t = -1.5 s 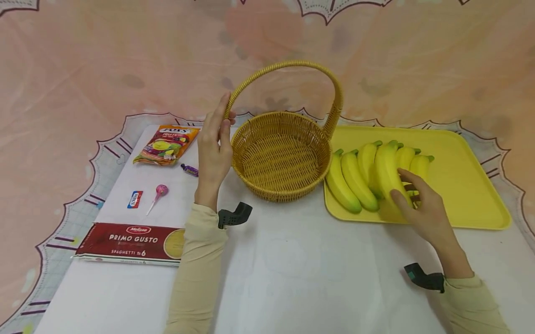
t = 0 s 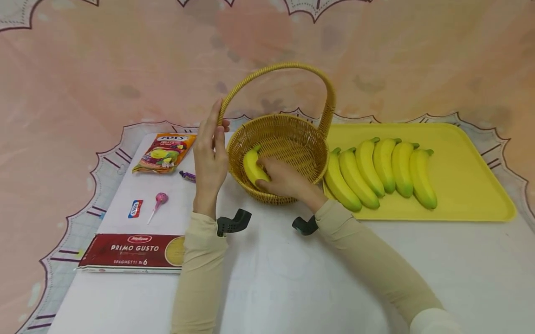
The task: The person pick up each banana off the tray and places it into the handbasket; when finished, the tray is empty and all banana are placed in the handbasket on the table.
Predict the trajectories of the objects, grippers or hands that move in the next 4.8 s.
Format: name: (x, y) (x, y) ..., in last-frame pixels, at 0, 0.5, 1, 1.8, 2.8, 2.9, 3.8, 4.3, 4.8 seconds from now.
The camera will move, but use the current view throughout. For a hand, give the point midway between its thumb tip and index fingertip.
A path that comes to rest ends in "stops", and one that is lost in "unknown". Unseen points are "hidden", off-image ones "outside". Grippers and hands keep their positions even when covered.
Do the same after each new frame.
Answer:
yellow banana: (421, 178) (421, 178) (421, 178) (422, 177) (353, 180) (344, 179) (278, 162) (263, 168) (270, 172)
right hand: (251, 172) (289, 161) (389, 155) (418, 168) (350, 179) (342, 178) (272, 155) (261, 164) (290, 150)

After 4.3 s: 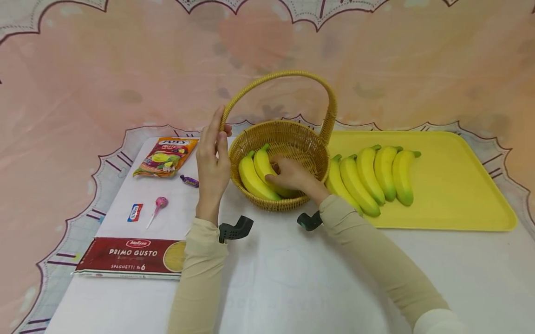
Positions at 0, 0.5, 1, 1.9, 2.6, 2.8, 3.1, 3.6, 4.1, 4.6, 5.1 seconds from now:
yellow banana: (402, 176) (402, 176) (402, 176) (404, 177) (380, 181) (364, 177) (338, 171) (303, 150) (289, 160) (296, 160) (296, 160)
right hand: (262, 168) (291, 154) (359, 148) (402, 178) (378, 190) (361, 189) (338, 184) (295, 162) (282, 167) (297, 159) (357, 156)

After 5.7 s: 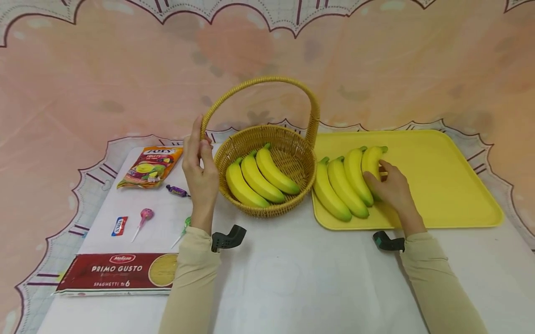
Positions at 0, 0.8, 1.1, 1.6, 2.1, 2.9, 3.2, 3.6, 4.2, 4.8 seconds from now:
yellow banana: (371, 166) (362, 179) (339, 184) (306, 182) (262, 175) (232, 180) (236, 186) stops
right hand: (369, 166) (363, 181) (341, 188) (307, 187) (264, 176) (231, 184) (243, 179) (294, 166) (348, 167) (354, 174)

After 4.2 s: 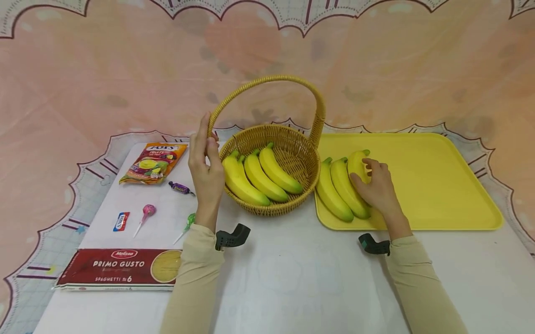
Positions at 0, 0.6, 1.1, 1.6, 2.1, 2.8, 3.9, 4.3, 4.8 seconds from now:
yellow banana: (357, 169) (360, 176) (341, 178) (310, 173) (270, 169) (250, 170) (256, 175) stops
yellow banana: (345, 189) (345, 189) (345, 189) (345, 189) (345, 189) (345, 189) (345, 189) (347, 178) (348, 183)
right hand: (352, 168) (358, 175) (340, 184) (311, 183) (271, 175) (249, 172) (328, 170) (340, 181) (341, 182)

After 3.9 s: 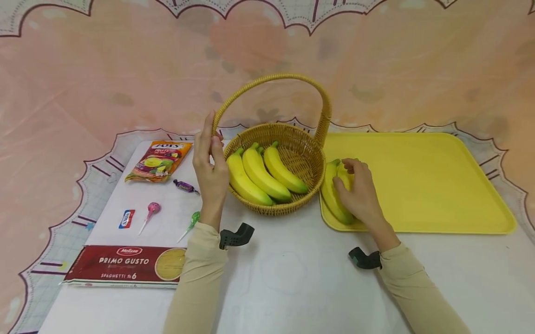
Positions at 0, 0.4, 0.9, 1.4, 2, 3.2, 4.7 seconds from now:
yellow banana: (344, 177) (351, 186) (352, 190) (335, 188) (298, 170) (273, 165) (278, 171)
right hand: (333, 170) (345, 182) (347, 184) (330, 182) (294, 167) (271, 161) (339, 191)

